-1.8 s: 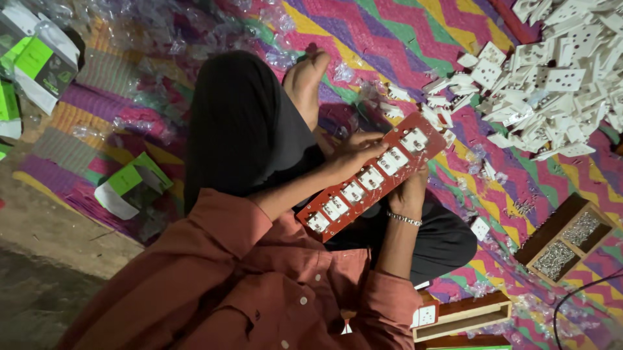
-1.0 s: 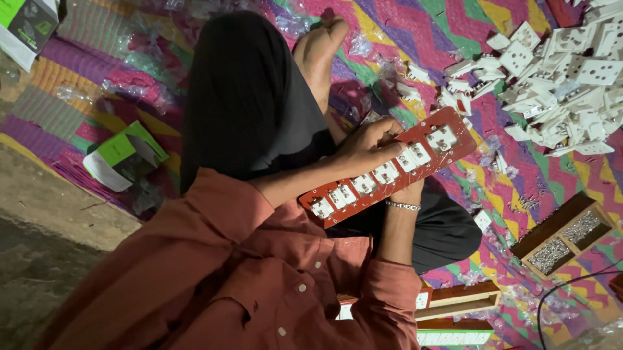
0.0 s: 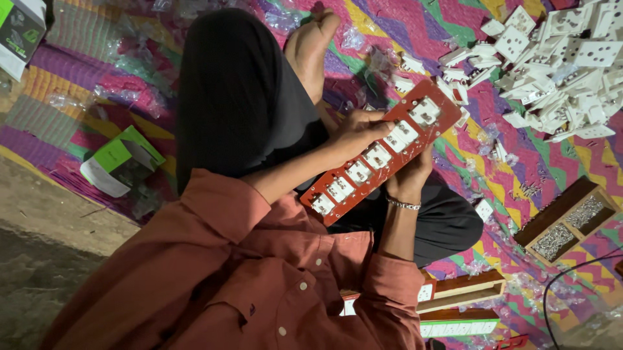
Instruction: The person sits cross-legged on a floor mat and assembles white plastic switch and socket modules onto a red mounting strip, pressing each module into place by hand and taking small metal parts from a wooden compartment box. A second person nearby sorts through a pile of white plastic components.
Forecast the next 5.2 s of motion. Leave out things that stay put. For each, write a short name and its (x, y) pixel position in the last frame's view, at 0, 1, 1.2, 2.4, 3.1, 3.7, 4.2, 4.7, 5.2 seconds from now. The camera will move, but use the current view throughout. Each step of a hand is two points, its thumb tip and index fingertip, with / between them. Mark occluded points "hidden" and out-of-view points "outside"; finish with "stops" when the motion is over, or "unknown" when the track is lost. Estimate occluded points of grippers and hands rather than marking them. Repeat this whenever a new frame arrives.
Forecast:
red mounting strip with white switch modules: (381, 154) (380, 153) (380, 152) (381, 150) (387, 147) (376, 166) (370, 165) (365, 156) (377, 156)
left hand: (391, 129)/(399, 123) (392, 127)/(401, 115) (392, 125)/(402, 112) (390, 125)/(398, 120) (392, 123)/(396, 110) (383, 139)/(388, 136) (378, 137)/(386, 135) (379, 125)/(380, 123) (388, 128)/(391, 125)
right hand: (437, 142)/(417, 121) (428, 130)/(412, 112) (428, 130)/(413, 113) (428, 127)/(416, 109) (443, 141)/(424, 114) (390, 141)/(396, 126) (412, 141)/(410, 135) (520, 191)/(517, 193) (586, 168)/(583, 168)

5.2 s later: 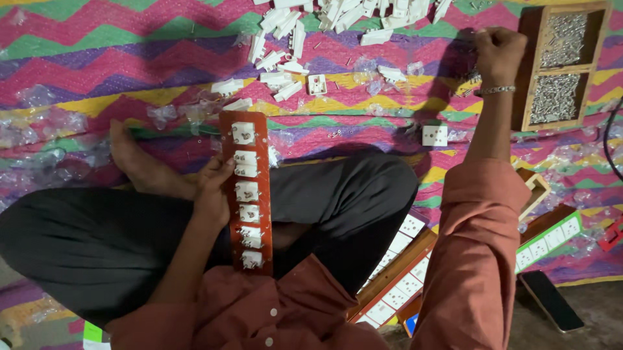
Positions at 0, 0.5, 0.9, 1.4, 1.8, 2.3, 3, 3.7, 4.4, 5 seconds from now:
red mounting strip with white switch modules: (246, 192) (249, 189) (250, 192) (249, 198) (243, 206) (244, 202) (261, 188) (237, 188) (245, 185) (219, 190)
left hand: (232, 162)/(237, 155) (234, 160)/(238, 157) (235, 162)/(241, 155) (234, 167)/(241, 160) (226, 174)/(235, 167) (224, 176)/(233, 169) (221, 175)/(231, 169) (217, 165)/(222, 157) (221, 162)/(222, 147) (203, 169)/(206, 163)
right hand: (478, 17)/(477, 18) (479, 77)/(481, 75) (476, 90)/(477, 92) (463, 93)/(472, 90) (476, 86)/(481, 85) (270, 138)/(265, 133) (278, 135)/(264, 136) (267, 148)/(242, 135) (263, 134)/(260, 117) (457, 107)/(460, 103)

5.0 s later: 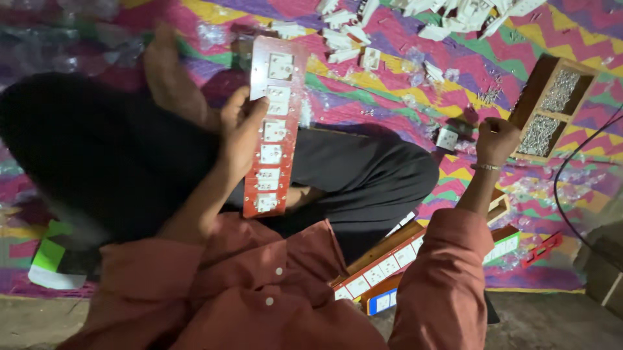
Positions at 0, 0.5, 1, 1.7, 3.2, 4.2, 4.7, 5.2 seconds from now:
red mounting strip with white switch modules: (274, 127) (283, 127) (278, 141) (281, 136) (269, 143) (270, 151) stops
left hand: (267, 100)/(269, 96) (278, 101)/(277, 94) (276, 104)/(275, 98) (284, 102)/(282, 92) (285, 101)/(284, 96) (274, 110)/(278, 105) stops
right hand: (485, 116)/(488, 114) (502, 97)/(506, 90) (496, 91)/(499, 93) (498, 79)/(500, 78) (279, 102)/(268, 90) (270, 124)/(263, 105) (265, 113)/(266, 97) (269, 105)/(269, 85)

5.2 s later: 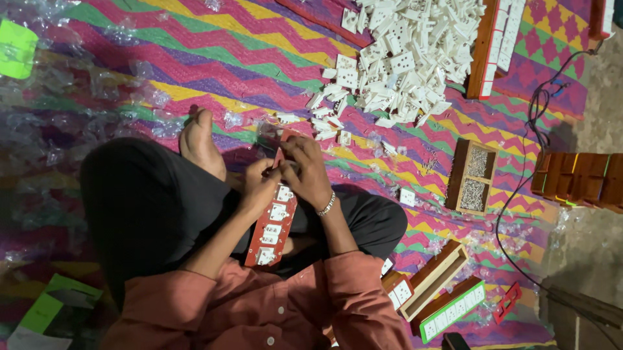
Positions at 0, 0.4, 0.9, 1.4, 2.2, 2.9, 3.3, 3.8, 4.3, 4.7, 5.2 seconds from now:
red mounting strip with white switch modules: (277, 200) (280, 201) (280, 199) (280, 202) (283, 204) (289, 180) (288, 185) (286, 186) (279, 189) (281, 189) (281, 195)
left hand: (281, 167)/(283, 167) (283, 171)/(285, 166) (278, 168)/(283, 161) (286, 172)/(289, 163) (287, 174)/(290, 156) (282, 162)/(277, 140) (286, 156)/(289, 146) (285, 156)/(286, 148) (279, 151)/(277, 148) stops
right hand: (285, 162)/(286, 148) (290, 157)/(291, 138) (288, 157)/(289, 139) (293, 161)/(291, 142) (297, 156)/(297, 131) (324, 145)/(322, 140) (320, 146)/(318, 143) (308, 150)/(310, 149) (277, 142)/(296, 124) (282, 144)/(299, 124) (281, 147)/(303, 125)

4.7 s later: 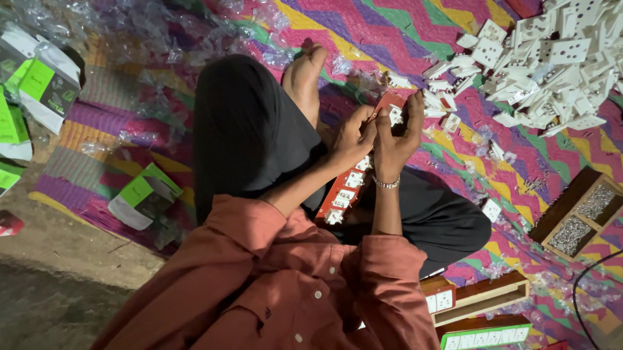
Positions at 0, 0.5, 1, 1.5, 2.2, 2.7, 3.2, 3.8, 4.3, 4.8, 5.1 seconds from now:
red mounting strip with white switch modules: (364, 158) (361, 164) (355, 170) (383, 166) (405, 171) (398, 160) (388, 153) (383, 156) (383, 156) (380, 161) (379, 161)
left hand: (378, 119)/(378, 118) (376, 120)/(378, 115) (373, 116)/(369, 121) (391, 115)/(397, 105) (411, 108)/(413, 101) (411, 111)/(409, 114) (407, 114)/(414, 109) (402, 118)/(404, 119) (391, 105)/(401, 102) (378, 104)/(396, 106) (380, 105)/(399, 110)
right hand: (385, 112)/(411, 95) (381, 115)/(414, 97) (379, 116)/(400, 103) (423, 133)/(443, 109) (438, 117)/(454, 91) (445, 120)/(438, 117) (431, 120)/(431, 113) (422, 120)/(428, 123) (421, 120)/(422, 118) (415, 127)/(410, 129) (423, 130)/(419, 129)

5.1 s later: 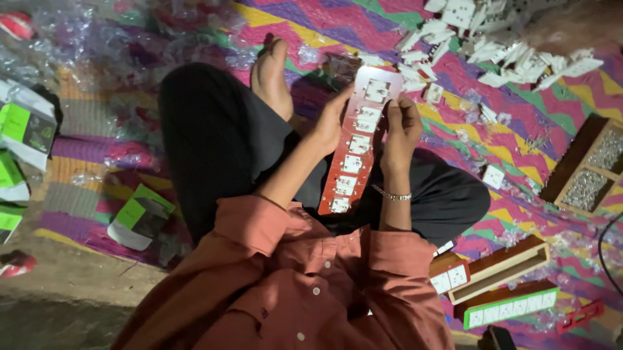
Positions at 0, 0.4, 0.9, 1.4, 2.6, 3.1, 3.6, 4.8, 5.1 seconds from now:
red mounting strip with white switch modules: (359, 142) (360, 142) (360, 141) (355, 141) (365, 141) (364, 137) (374, 150) (371, 151) (343, 147)
left hand: (350, 86)/(371, 87) (350, 85)/(372, 89) (351, 87)/(371, 87) (341, 84)/(356, 86) (367, 79)/(383, 78) (378, 75)/(382, 70) (382, 115)/(385, 106) (372, 113)/(372, 100) (335, 108)/(334, 103)
right hand: (396, 103)/(392, 103) (507, 123)/(501, 121) (543, 151)/(548, 147) (546, 146)/(549, 143) (550, 108)/(548, 118) (584, 85)/(585, 83) (401, 90)/(395, 83) (437, 86)/(394, 83) (464, 121)/(451, 121)

